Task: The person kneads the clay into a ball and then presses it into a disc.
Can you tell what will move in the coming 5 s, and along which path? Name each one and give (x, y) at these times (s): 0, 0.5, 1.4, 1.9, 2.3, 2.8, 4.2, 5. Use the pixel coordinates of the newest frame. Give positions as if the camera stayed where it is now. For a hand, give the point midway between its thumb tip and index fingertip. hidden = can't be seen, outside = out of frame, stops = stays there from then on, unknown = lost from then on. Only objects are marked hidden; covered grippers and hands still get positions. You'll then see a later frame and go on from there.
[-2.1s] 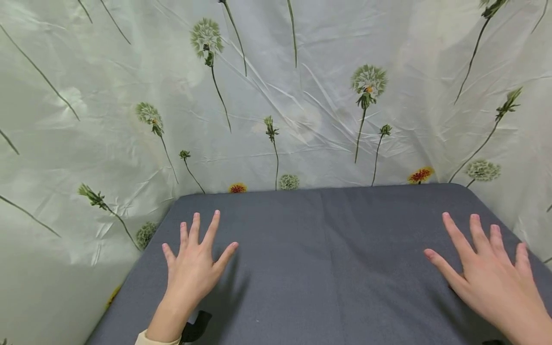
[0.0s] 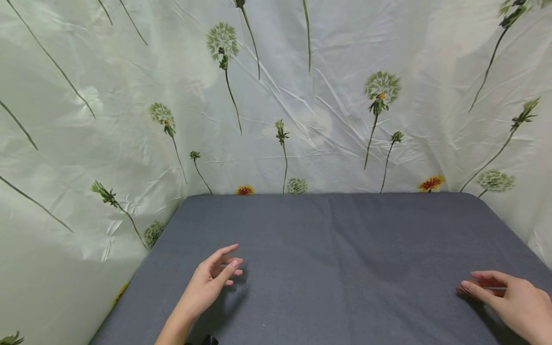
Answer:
brown clay lump: (465, 289) (451, 282) (398, 268) (365, 264) (343, 264) (330, 265) (295, 271) (288, 259)
left hand: (237, 254) (234, 253) (234, 256) (234, 256) (235, 257) (235, 258) (250, 251) (278, 220)
right hand: (470, 282) (455, 276) (397, 261) (363, 259) (340, 259) (327, 260) (292, 264) (285, 254)

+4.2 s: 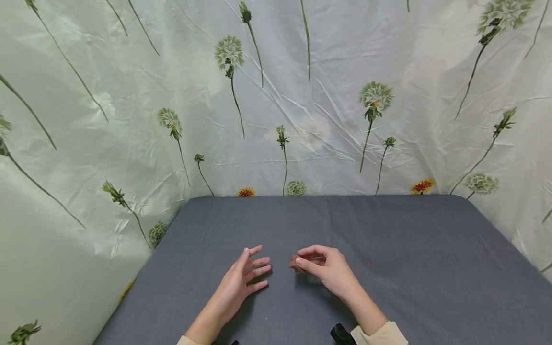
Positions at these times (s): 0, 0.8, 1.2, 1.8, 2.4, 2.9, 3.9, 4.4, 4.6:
brown clay lump: (297, 264) (290, 252) (298, 241) (290, 239) hidden hidden hidden hidden hidden
left hand: (253, 247) (280, 218) (281, 209) (272, 200) (285, 208) (311, 219) (263, 199) (291, 208) (297, 210)
right hand: (294, 259) (287, 248) (298, 226) (292, 226) (304, 218) (330, 205) (286, 228) (304, 216) (315, 209)

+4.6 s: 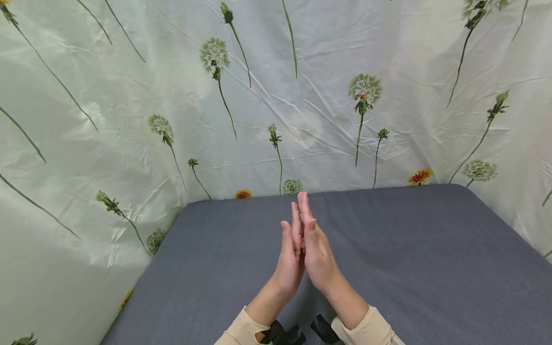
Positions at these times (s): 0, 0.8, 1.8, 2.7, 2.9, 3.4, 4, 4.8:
brown clay lump: hidden hidden hidden (285, 256) (287, 255) (304, 254) (287, 255) (293, 252)
left hand: (287, 208) (249, 197) (287, 209) (253, 200) (260, 202) (275, 207) (262, 203) (261, 203)
right hand: (304, 206) (278, 224) (305, 207) (289, 215) (293, 212) (311, 203) (290, 216) (299, 210)

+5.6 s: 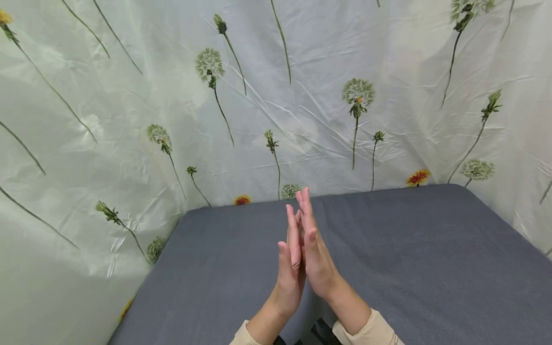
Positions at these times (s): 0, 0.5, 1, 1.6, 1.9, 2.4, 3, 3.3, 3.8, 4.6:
brown clay lump: (304, 257) (283, 264) (286, 261) (288, 258) (294, 256) (302, 254) (278, 255) (296, 254) (300, 254) (290, 251)
left hand: (280, 219) (253, 212) (264, 210) (255, 211) (247, 206) (281, 214) (253, 206) (277, 214) (275, 213) (272, 211)
right hand: (307, 207) (285, 221) (285, 222) (294, 214) (277, 227) (310, 205) (285, 221) (303, 209) (308, 202) (294, 214)

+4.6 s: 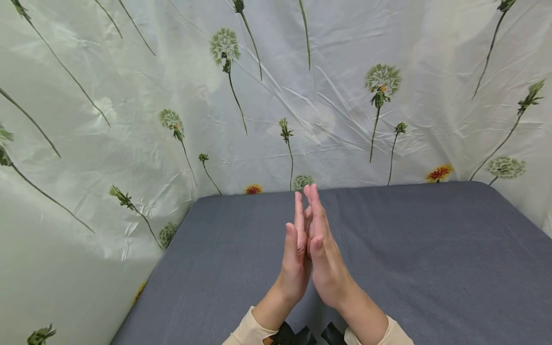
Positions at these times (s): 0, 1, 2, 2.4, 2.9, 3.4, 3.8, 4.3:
brown clay lump: (309, 248) (297, 246) (293, 247) (314, 250) (291, 249) (312, 249) (328, 249) (290, 247)
left hand: (289, 205) (276, 199) (270, 197) (292, 205) (261, 195) (280, 202) (312, 213) (266, 196)
right hand: (315, 210) (302, 216) (298, 216) (317, 203) (294, 216) (294, 218) (333, 195) (296, 216)

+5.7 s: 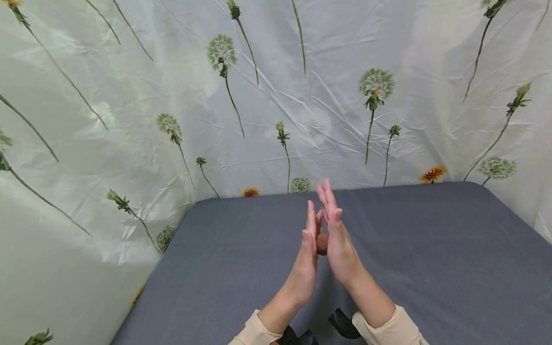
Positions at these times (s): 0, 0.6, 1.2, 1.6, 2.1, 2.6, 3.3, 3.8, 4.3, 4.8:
brown clay lump: (323, 244) (285, 239) (331, 238) (317, 237) (273, 236) (316, 233) (272, 234) (316, 240) (303, 261) (306, 277)
left hand: (304, 213) (263, 198) (319, 219) (303, 212) (248, 190) (300, 208) (244, 189) (302, 213) (279, 214) (285, 243)
right hand: (329, 193) (286, 221) (336, 192) (324, 200) (282, 224) (317, 200) (279, 226) (317, 213) (311, 251) (307, 258)

